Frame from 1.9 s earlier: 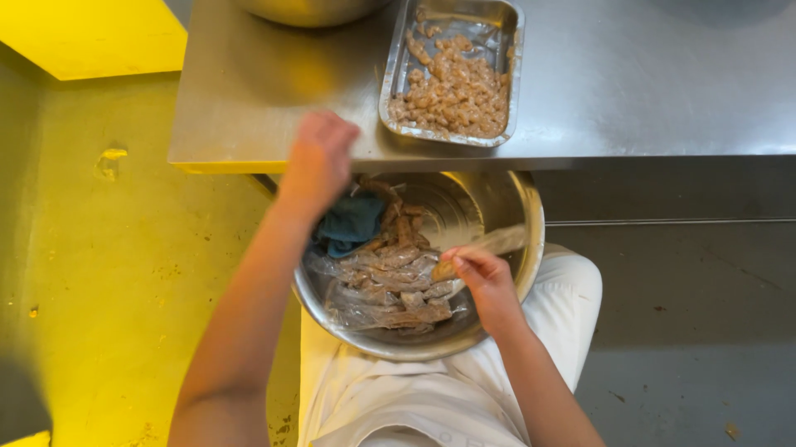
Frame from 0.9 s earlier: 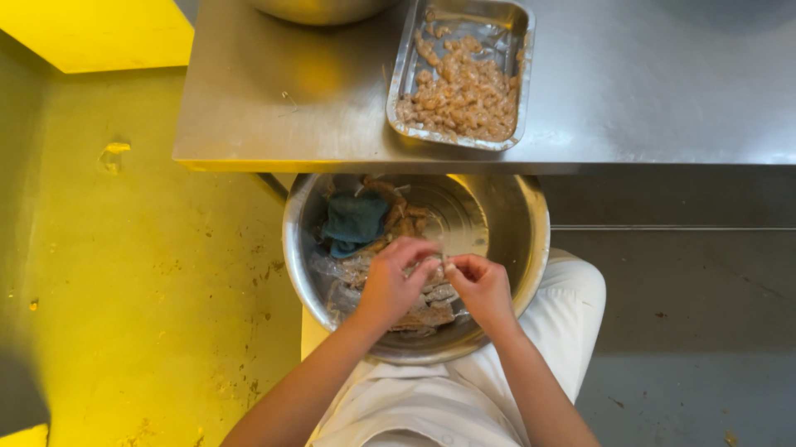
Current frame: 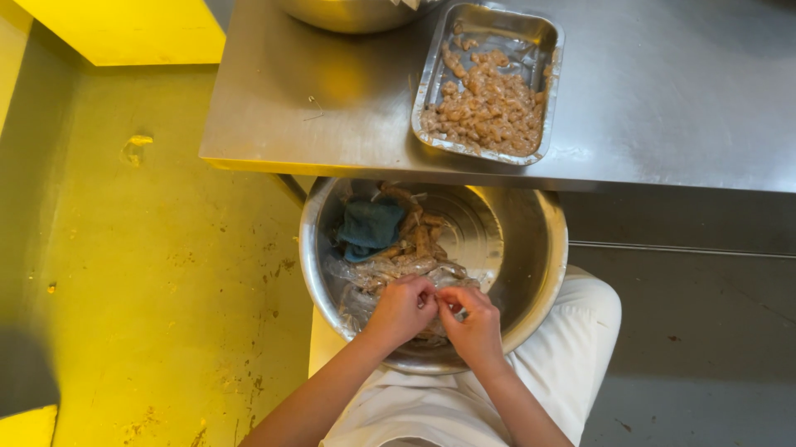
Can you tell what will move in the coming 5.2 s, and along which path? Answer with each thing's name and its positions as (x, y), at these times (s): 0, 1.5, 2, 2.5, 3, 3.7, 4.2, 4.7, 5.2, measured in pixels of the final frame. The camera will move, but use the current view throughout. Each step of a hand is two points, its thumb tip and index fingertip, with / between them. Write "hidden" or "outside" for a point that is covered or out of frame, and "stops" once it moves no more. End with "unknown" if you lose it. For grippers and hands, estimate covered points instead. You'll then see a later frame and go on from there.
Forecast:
small sausage in clear casing: (439, 302) (428, 273) (448, 284) (439, 272) (373, 26) hidden hidden hidden hidden
small sausage in clear casing: hidden hidden hidden hidden hidden (453, 307) (462, 314) (458, 299) (455, 286)
blue cloth: (371, 228) (371, 228) (390, 221) (409, 258) (407, 249) stops
left hand: (433, 299)/(435, 296) (426, 244)/(432, 228) (420, 256)/(418, 249) (405, 225)/(409, 231) (386, 83)/outside (474, 241)/(483, 258) (434, 206)/(431, 230) (471, 264)/(479, 282) (344, 136)/(323, 108)
right hand: (440, 303)/(438, 294) (425, 254)/(416, 257) (448, 263)/(437, 268) (429, 266)/(422, 271) (431, 325)/(433, 328) (488, 267)/(471, 271) (467, 290)/(455, 298) (460, 281)/(451, 281) (457, 291)/(450, 300)

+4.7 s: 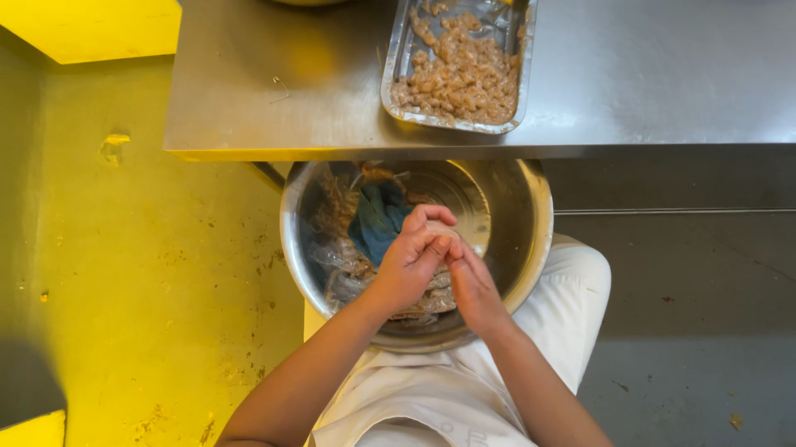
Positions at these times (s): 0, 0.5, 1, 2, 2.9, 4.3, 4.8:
small sausage in clear casing: (440, 275) (438, 262) (436, 242) (444, 254) (438, 273) (456, 269) (454, 272)
blue cloth: (378, 219) (378, 219) (378, 219) (378, 219) (378, 219) (378, 219) (421, 224)
left hand: (447, 238)/(457, 257) (311, 115)/(284, 86) (362, 161)/(359, 161) (440, 242)/(429, 195) (433, 272)/(436, 270) (454, 267)/(453, 265) (428, 243)/(426, 229)
right hand: (442, 257)/(432, 258) (440, 267)/(434, 277) (460, 234)/(452, 229) (448, 249)/(449, 254) (441, 271)/(437, 268) (454, 269)/(449, 263) (449, 253)/(442, 255)

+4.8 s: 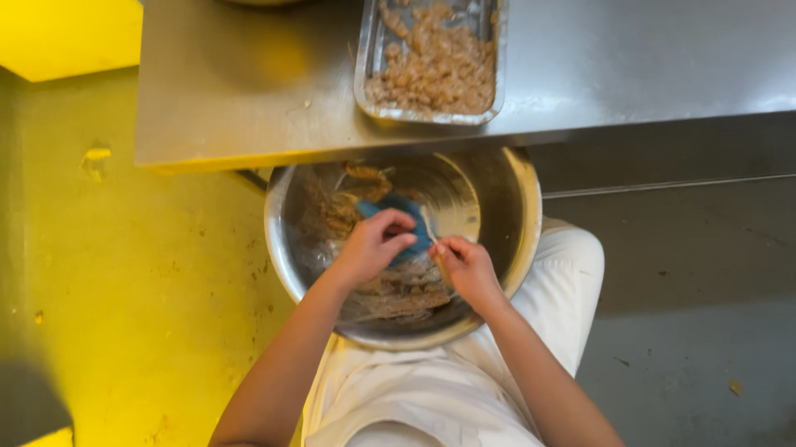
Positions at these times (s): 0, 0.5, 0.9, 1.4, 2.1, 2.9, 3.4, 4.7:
small sausage in clear casing: (444, 266) (424, 265) (390, 240) hidden hidden hidden hidden hidden
small sausage in clear casing: hidden hidden hidden (423, 275) (439, 289) (496, 269) (448, 247) (425, 253)
blue cloth: (400, 225) (404, 243) (365, 234) stops
left hand: (415, 239)/(413, 225) (400, 228)/(395, 231) (396, 259)/(391, 216) (381, 215)/(384, 192) (396, 194)/(406, 199) (400, 176)/(392, 160) (450, 239)/(466, 252) (312, 159)/(300, 137)
right hand: (437, 247)/(431, 250) (416, 260)/(413, 260) (410, 239)/(407, 224) (421, 279)/(422, 281) (439, 268)/(428, 273) (496, 268)/(482, 276) (450, 252)/(435, 240) (448, 236)/(444, 233)

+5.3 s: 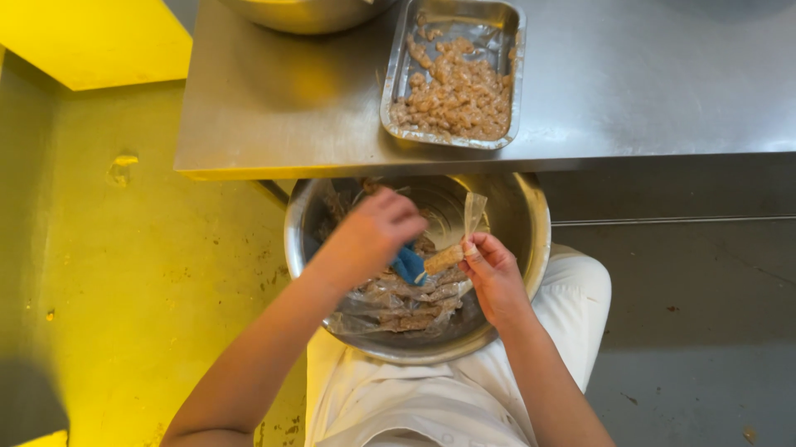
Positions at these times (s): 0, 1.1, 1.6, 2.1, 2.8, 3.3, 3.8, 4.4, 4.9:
small sausage in clear casing: (445, 258) (447, 295) (442, 295) (451, 292) (430, 277) (432, 283) hidden hidden hidden
small sausage in clear casing: hidden hidden hidden hidden hidden hidden hidden (440, 269) (437, 306)
blue cloth: (404, 261) (404, 261) (404, 261) (389, 233) (405, 241) (400, 253) (411, 244) stops
left hand: (415, 230)/(417, 233) (441, 295)/(438, 293) (437, 294)/(438, 292) (425, 265)/(423, 253) (407, 232)/(409, 238) (395, 235)/(398, 238) (368, 208)/(376, 194) (444, 251)/(449, 238) (402, 201)/(415, 224)
right hand: (467, 244)/(465, 242) (451, 293)/(457, 281) (447, 296)/(442, 289) (447, 275)/(443, 272) (426, 259)/(424, 266) (421, 275)/(415, 282) (406, 306)/(407, 287) (443, 244)/(435, 245) (438, 279)/(423, 278)

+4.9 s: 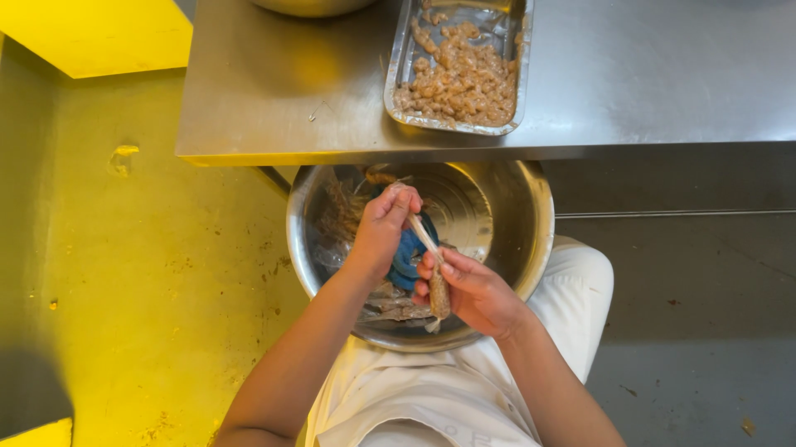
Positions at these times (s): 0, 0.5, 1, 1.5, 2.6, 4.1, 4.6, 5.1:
small sausage in clear casing: (439, 293) (444, 280) (585, 287) (461, 256) (436, 289) (435, 278) hidden hidden
round steel bowl of wrapped sausages: (315, 5) (315, 5) (315, 5) (315, 5) (315, 5) (315, 5) outside outside
left hand: (404, 188)/(417, 211) (438, 270)/(437, 263) (437, 99)/(442, 105) (465, 247)/(471, 250) (430, 284)/(430, 279) (419, 249)/(406, 215) (234, 110)/(226, 87) outside
right hand: (440, 265)/(425, 264) (440, 267)/(443, 274) (592, 261)/(571, 270) (453, 239)/(449, 236) (437, 280)/(442, 271) (435, 254)/(427, 252) unknown

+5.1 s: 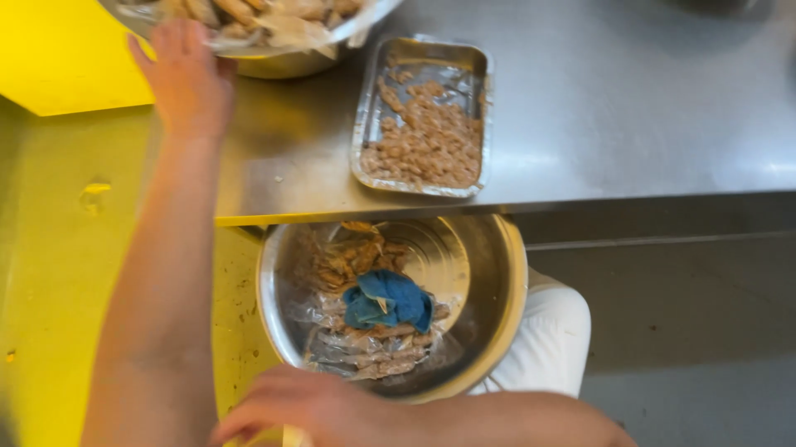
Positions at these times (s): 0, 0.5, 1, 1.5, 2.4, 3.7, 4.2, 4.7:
small sausage in clear casing: hidden hidden hidden (374, 250) (411, 334) (432, 318) (423, 312) (428, 341)
round steel bowl of wrapped sausages: (259, 20) (243, 2) (252, 71) stops
left hand: (229, 64)/(205, 36) (333, 36)/(328, 22) (372, 239)/(367, 226) (385, 251)/(385, 247) (327, 219)/(323, 199) (428, 317)/(423, 322) (315, 184)/(317, 178) (409, 288)/(415, 288)
right hand: (273, 428)/(250, 409) (427, 348)/(419, 345) (435, 353)/(426, 351) (444, 318)/(433, 310) (410, 325)/(405, 343) (444, 288)/(440, 294) (440, 297)/(435, 305) (428, 316)/(417, 316)

